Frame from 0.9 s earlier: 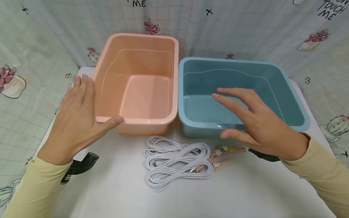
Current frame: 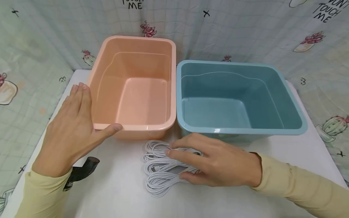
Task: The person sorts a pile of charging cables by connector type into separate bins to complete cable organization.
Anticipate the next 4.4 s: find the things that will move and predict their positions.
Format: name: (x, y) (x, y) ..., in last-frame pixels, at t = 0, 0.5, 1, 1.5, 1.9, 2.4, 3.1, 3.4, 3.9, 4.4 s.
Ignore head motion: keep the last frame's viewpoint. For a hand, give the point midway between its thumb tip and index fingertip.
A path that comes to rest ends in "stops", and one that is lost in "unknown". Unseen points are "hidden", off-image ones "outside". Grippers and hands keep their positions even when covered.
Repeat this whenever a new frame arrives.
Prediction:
right hand: (173, 169) (167, 171) (168, 171) (172, 163) (172, 163) (172, 163) (173, 165) (173, 165) (172, 161) (171, 165)

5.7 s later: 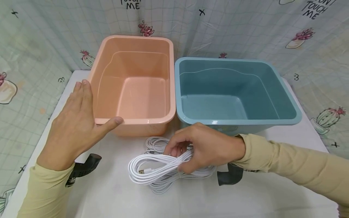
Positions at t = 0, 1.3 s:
coiled white charging cable: (176, 163) (158, 102)
right hand: (173, 165) (155, 101)

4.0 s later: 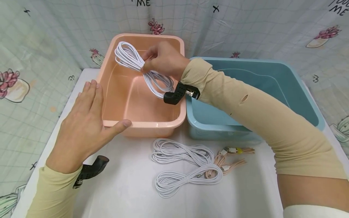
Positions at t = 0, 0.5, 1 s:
coiled white charging cable: (143, 67) (144, 72) (154, 92)

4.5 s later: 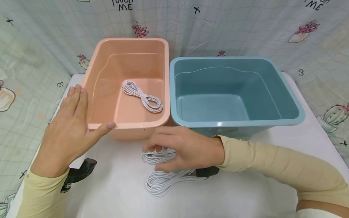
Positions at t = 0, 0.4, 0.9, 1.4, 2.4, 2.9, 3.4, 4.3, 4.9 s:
coiled white charging cable: (178, 177) (178, 177) (178, 177) (178, 177) (177, 177) (177, 177) (176, 174) (173, 172) (169, 167)
right hand: (149, 162) (156, 166) (162, 173) (168, 178) (168, 179) (167, 178) (166, 175) (162, 171) (157, 163)

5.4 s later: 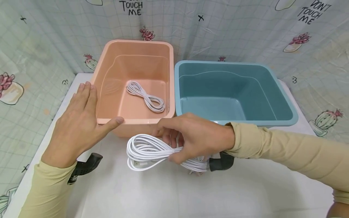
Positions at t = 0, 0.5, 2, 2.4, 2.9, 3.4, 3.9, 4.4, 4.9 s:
coiled white charging cable: (173, 153) (165, 146) (145, 90) (141, 76) (141, 71) (141, 71) (139, 73) (137, 75) (136, 78)
right hand: (162, 150) (154, 142) (140, 80) (137, 67) (136, 62) (137, 63) (135, 64) (133, 67) (133, 70)

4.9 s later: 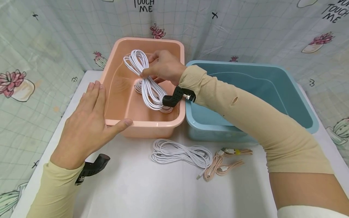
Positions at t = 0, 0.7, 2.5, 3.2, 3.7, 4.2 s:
coiled white charging cable: (146, 78) (145, 79) (150, 101) stops
right hand: (143, 70) (142, 71) (133, 66) (132, 93) unknown

